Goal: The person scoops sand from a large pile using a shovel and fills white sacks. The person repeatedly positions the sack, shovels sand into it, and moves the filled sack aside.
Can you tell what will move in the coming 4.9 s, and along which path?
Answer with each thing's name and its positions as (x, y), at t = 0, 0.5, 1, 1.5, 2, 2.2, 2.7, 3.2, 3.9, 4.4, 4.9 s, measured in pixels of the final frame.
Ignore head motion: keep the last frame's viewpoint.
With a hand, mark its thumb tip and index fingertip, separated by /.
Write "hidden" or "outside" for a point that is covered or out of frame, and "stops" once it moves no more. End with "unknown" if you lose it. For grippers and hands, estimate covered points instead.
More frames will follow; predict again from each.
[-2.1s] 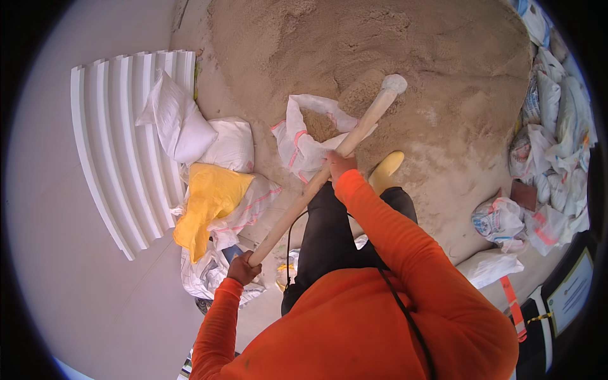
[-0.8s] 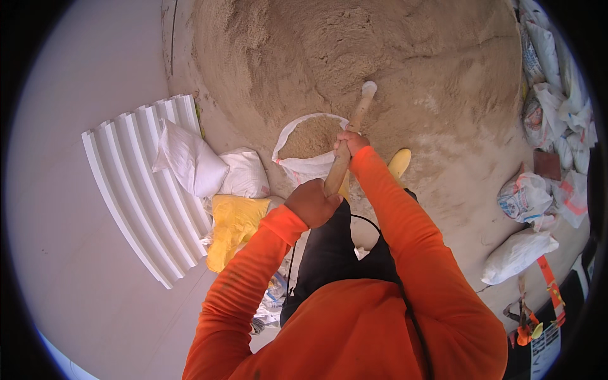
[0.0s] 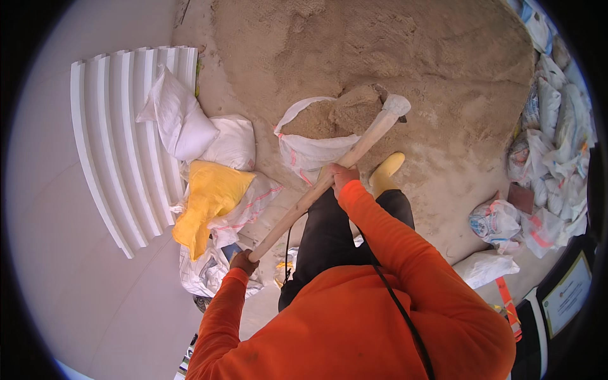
hoe with wooden handle: (350, 160) (403, 155) (464, 142) (465, 147) stops
white sack with red stripes: (313, 141) (313, 141) (313, 141) (318, 130) (327, 132) (325, 145) (311, 179) (314, 173) (323, 171) (401, 235) (444, 245)
left hand: (258, 261)/(253, 255) (313, 205)/(313, 197) (275, 134)/(267, 136) (281, 135)/(270, 129) (282, 129)/(282, 134) (287, 160)/(287, 165) (252, 227)/(245, 216) (236, 206)/(240, 206) (288, 207)/(293, 217) (355, 282)/(350, 300) (412, 257)/(401, 260)
right hand: (333, 164)/(340, 160) (417, 135)/(416, 136) (485, 150)/(475, 144) (357, 124)/(359, 129) (352, 144)/(356, 148) (351, 164)/(354, 163) (366, 198)/(371, 196) (376, 179)/(382, 177) (361, 180)/(362, 188) (437, 236)/(441, 242) (471, 254)/(473, 260)

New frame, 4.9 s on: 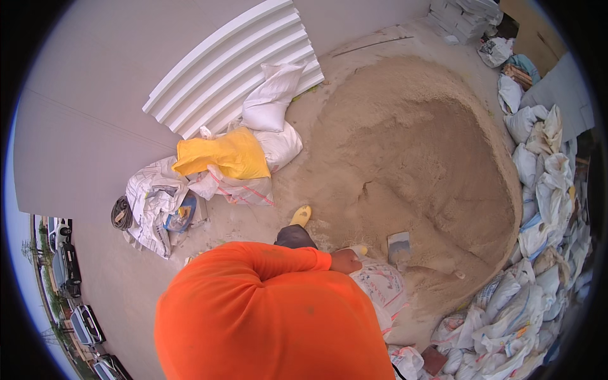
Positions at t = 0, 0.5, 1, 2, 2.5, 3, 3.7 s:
white sack with red stripes: (378, 290) (370, 276) (312, 173) (231, 150) (236, 152) (255, 144) (255, 144)
left hand: (360, 266)/(347, 269) (348, 234)/(340, 242) (238, 159)/(239, 173) (192, 158)/(184, 160) (248, 174)/(242, 163) (265, 196)/(261, 199) (288, 154)/(285, 159)
right hand: (383, 335)/(381, 342) (399, 313)/(396, 320) (326, 180)/(328, 186) (381, 329)/(398, 322) (347, 331)/(345, 331) (329, 348)/(327, 348) (345, 333)/(343, 333)

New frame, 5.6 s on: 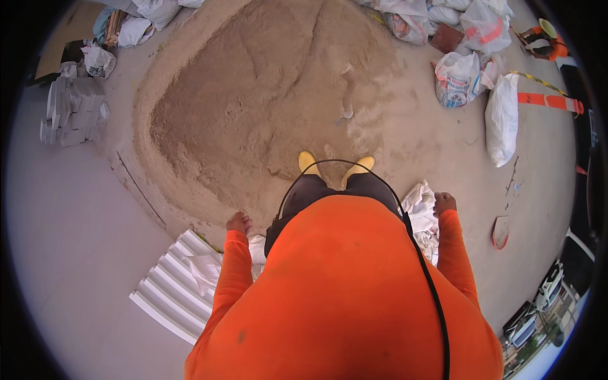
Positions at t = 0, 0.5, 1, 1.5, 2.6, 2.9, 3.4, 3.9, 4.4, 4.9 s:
left hand: (241, 212)/(244, 213) (220, 166)/(224, 171) (244, 228)/(250, 230) (284, 220)/(291, 224) (170, 136)/(178, 139) (240, 86)/(243, 89) (314, 144)/(309, 147) (349, 136)/(339, 137) (416, 132)/(406, 132) (413, 182)/(409, 180)
right hand: (436, 192)/(435, 196) (414, 251)/(414, 252) (437, 151)/(436, 154) (448, 152)/(448, 156) (411, 241)/(417, 231) (385, 251)/(380, 254) (404, 249)/(400, 251) (403, 260)/(400, 259) (343, 283)/(340, 284) (406, 269)/(399, 270)

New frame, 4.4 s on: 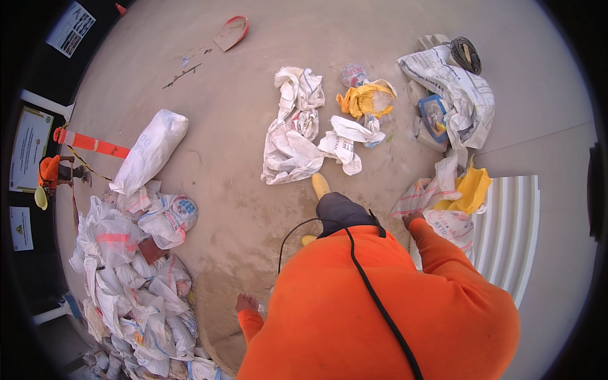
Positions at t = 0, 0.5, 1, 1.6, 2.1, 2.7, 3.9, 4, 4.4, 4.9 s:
white sack with blue stripes: (359, 131) (359, 131) (359, 131) (327, 109) (255, 181) (280, 288) (290, 340) (291, 347) (308, 349) (330, 347)
left hand: (238, 294)/(245, 293) (268, 284)/(269, 287) (275, 277)/(278, 279) (277, 180)/(277, 186) (232, 241)/(233, 234) (264, 325)/(270, 320) (307, 374)/(308, 366) (303, 376)/(304, 369) (326, 378)/(326, 370) (339, 378)/(340, 371)
right hand: (402, 221)/(406, 217) (346, 153)/(353, 152) (324, 141)/(336, 137) (321, 112)/(323, 117) (284, 125)/(280, 131) (286, 244)/(266, 227) (216, 315)/(218, 308) (225, 332)/(226, 326) (249, 343)/(255, 337) (247, 331)/(252, 330)

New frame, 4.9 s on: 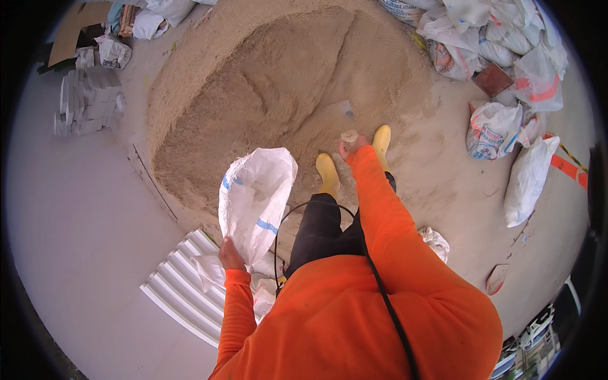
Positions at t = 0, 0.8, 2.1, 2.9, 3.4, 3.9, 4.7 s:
hoe with wooden handle: (350, 139) (387, 123) (443, 117) (399, 128) (400, 123) (440, 99) (330, 130)
white sack with blue stripes: (257, 199) (288, 179) (304, 191) (307, 190) (331, 167) (335, 136) (299, 154)
left hand: (224, 237)/(231, 233) (274, 207)/(279, 211) (280, 219)/(282, 221) (269, 206)/(276, 205) (293, 168)/(302, 169) (305, 126)/(311, 131) (263, 162)/(271, 162)
right hand: (355, 130)/(348, 132) (416, 163)/(421, 158) (449, 97)/(449, 99) (390, 116)/(391, 119) (388, 104)/(389, 106) (429, 95)/(428, 89) (341, 172)/(334, 151)

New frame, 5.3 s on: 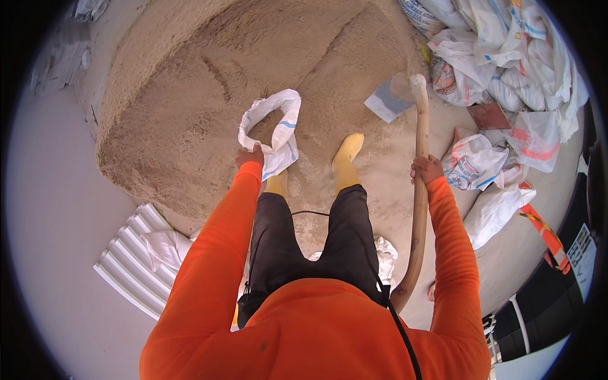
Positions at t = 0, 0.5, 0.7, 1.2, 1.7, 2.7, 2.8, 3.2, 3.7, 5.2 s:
hoe with wooden handle: (422, 161) (426, 128) (402, 91) (373, 104) (322, 142) (326, 152) (343, 149) (432, 111) stops
left hand: (256, 144)/(245, 149) (412, 132)/(399, 121) (373, 94)/(358, 85) (372, 161)/(362, 156) (245, 287)/(248, 262) (261, 253)/(258, 243) (296, 228)/(292, 219) (284, 162)/(285, 169) (283, 145)/(276, 151) (241, 161)/(249, 165)
right hand: (417, 159)/(416, 159) (439, 119)/(437, 121) (412, 83)/(409, 85) (373, 82)/(369, 84) (338, 94)/(336, 97) (326, 133)/(324, 138) (344, 132)/(342, 134) (443, 105)/(427, 104) (452, 128)/(442, 125) (305, 132)/(305, 136)

